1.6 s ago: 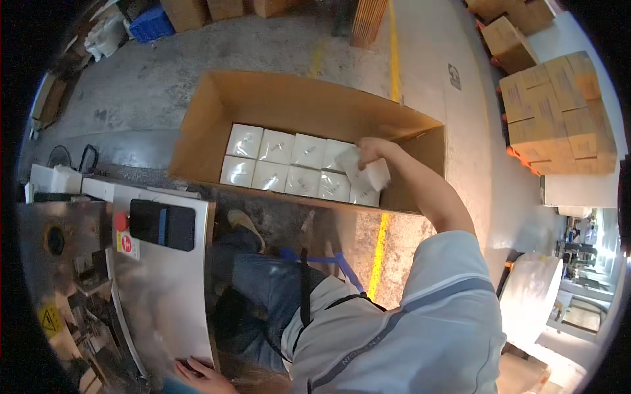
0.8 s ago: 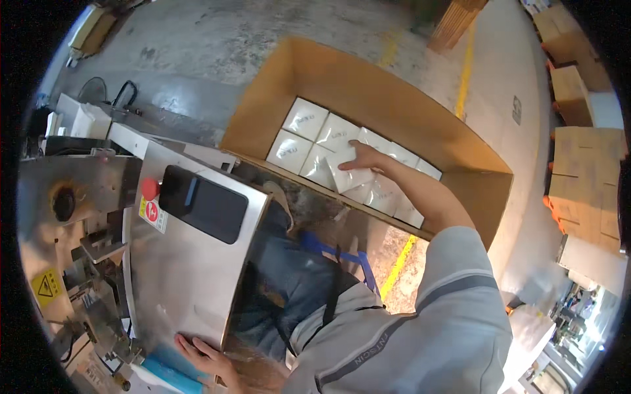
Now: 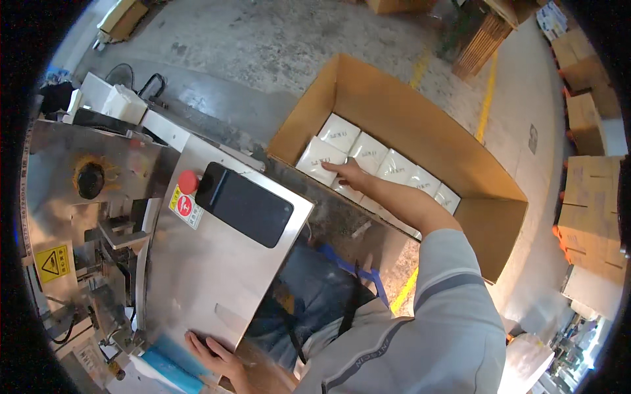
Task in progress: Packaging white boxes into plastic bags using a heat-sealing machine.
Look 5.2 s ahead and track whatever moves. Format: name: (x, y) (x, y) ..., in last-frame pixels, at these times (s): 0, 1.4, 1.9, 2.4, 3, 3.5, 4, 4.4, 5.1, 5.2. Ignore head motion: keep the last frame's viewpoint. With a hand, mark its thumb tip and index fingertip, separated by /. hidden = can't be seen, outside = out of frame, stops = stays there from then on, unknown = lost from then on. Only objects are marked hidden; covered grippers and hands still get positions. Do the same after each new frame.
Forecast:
white box: (321, 161) (331, 147) stops
clear plastic bag: hidden hidden hidden (163, 371) (232, 390) (224, 365) (192, 324) (161, 290) (159, 302) (159, 303)
left hand: (209, 341)/(193, 333) outside/(181, 392) (165, 373)/(163, 371) (146, 379)/(146, 376) (218, 378)/(223, 377) (224, 370)/(220, 360) (170, 329)/(176, 326) (134, 280)/(128, 272) (215, 322)/(188, 320) (215, 322)/(189, 320)
right hand: (326, 165)/(335, 164) (342, 168)/(350, 160) (349, 142)/(347, 131) (238, 244)/(224, 206) (204, 383)/(200, 378) (227, 361)/(223, 357) (176, 302)/(180, 292) (134, 259)/(135, 253) (145, 279)/(130, 266) (143, 280)/(128, 267)

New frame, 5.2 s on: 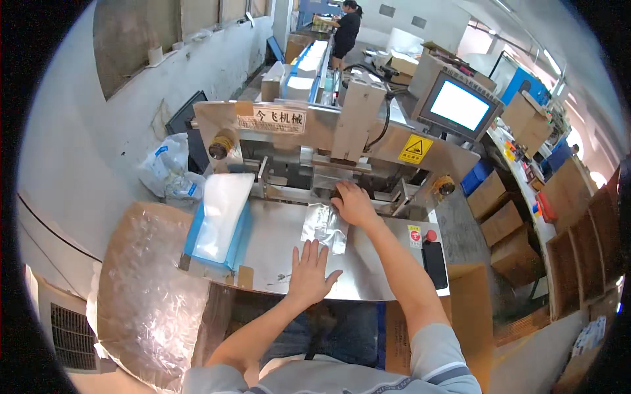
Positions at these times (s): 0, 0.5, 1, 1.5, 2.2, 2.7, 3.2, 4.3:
white box: hidden hidden (333, 215) (333, 215) (369, 255) (387, 272) (469, 311) (437, 294)
left hand: (342, 272)/(327, 248) (333, 267)/(314, 243) (327, 263)/(302, 239) (324, 239)/(300, 220) (361, 285)/(368, 267) (329, 217)/(321, 211) (316, 203)/(312, 199) (349, 272)/(348, 251)
right hand: (338, 200)/(341, 183) (338, 188)/(345, 173) (357, 195)/(363, 181) (357, 229)/(364, 217) (391, 243)/(378, 241) (399, 277)/(408, 260) (470, 317)/(475, 317) (431, 301)/(424, 304)

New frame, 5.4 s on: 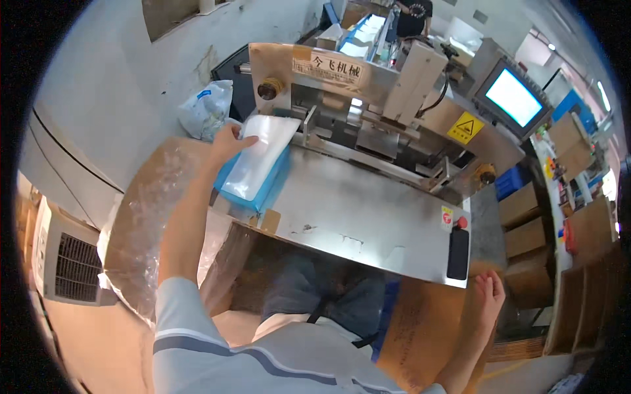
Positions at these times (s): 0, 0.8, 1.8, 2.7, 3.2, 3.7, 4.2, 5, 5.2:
clear plastic bag: (256, 153) (360, 259) (360, 275) (365, 177) (366, 178) (368, 173) (372, 169) hidden hidden
left hand: (254, 136)/(241, 129) (358, 251)/(358, 246) (352, 267)/(350, 264) (375, 145)/(369, 143) (371, 240)/(364, 210) (371, 237)/(364, 210) (363, 228)/(345, 194) (360, 208)/(338, 182) (358, 174)/(336, 162)
right hand: (494, 279)/(493, 271) (375, 254)/(378, 251) (372, 279)/(376, 275) (400, 153)/(400, 155) (378, 162)/(386, 145) (379, 154)/(390, 139) (381, 147)/(391, 136) (395, 195)/(403, 184) (391, 186)/(399, 180)

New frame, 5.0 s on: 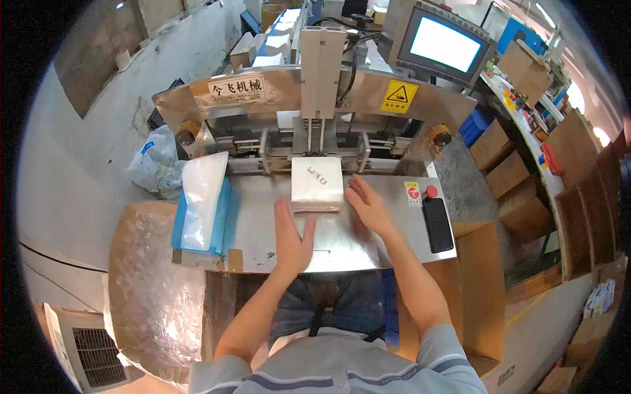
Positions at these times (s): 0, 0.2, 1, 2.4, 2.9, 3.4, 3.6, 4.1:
white box: (317, 182) (317, 183) (394, 244) (456, 269) hidden hidden hidden hidden
clear plastic bag: hidden hidden hidden hidden (202, 200) (204, 189) (318, 258) (331, 288)
left hand: (316, 221)/(287, 201) (303, 187)/(280, 180) (340, 199)/(329, 181) (182, 190)/(181, 176) (193, 175)/(184, 177) (215, 186)/(216, 177) (306, 255)/(311, 247) (321, 270)/(316, 286)
right hand: (350, 193)/(357, 177) (342, 186)/(351, 174) (396, 247)/(403, 219) (440, 277)/(444, 271) (478, 277)/(479, 268) (435, 237)/(444, 211) (340, 244)/(353, 213) (344, 274)/(348, 269)

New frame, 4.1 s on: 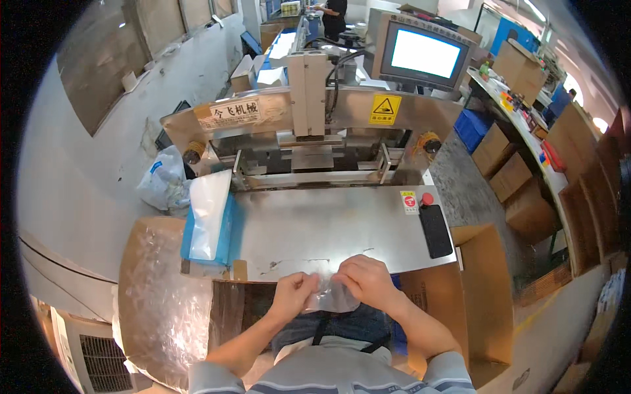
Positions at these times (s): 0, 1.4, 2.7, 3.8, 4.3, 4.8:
white box: hidden hidden hidden (312, 196) (312, 196) (345, 230)
clear plastic bag: (330, 294) (316, 221) (314, 194) hidden hidden hidden
left hand: (320, 277)/(316, 293) (302, 194)/(300, 199) (335, 254)/(316, 232) (318, 244)/(291, 225) (302, 189)/(288, 188) (358, 271)/(359, 260)
right hand: (342, 280)/(345, 275) (342, 198)/(346, 199) (321, 173)/(325, 157) (350, 197)/(356, 181) (327, 192)/(332, 183) (362, 221)/(373, 212)

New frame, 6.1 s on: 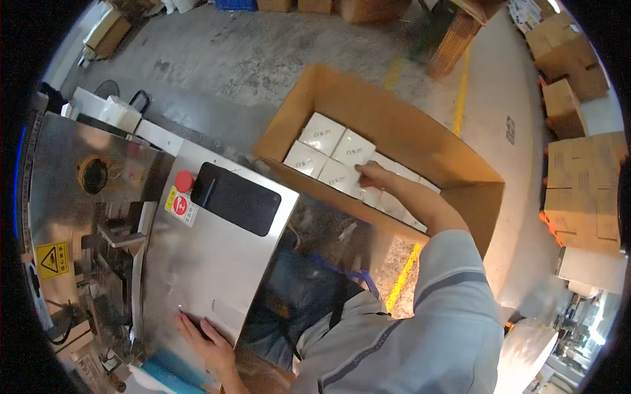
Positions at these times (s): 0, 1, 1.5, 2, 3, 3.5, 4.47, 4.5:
clear plastic bag: hidden hidden (166, 366) (194, 390) (263, 381) (246, 365) (159, 300) (158, 299)
left hand: (204, 322)/(186, 314) outside (151, 373)/(151, 373) (186, 393)/(180, 388) (227, 371)/(214, 368) (236, 373)/(236, 370) (127, 287)/(118, 289) (129, 288)/(116, 291)
right hand: (356, 166)/(357, 172) (357, 158)/(351, 144) (313, 190)/(301, 166) (200, 377)/(155, 368) (252, 368)/(245, 367) (256, 354)/(252, 351) (133, 280)/(123, 272) (138, 286)/(122, 277)

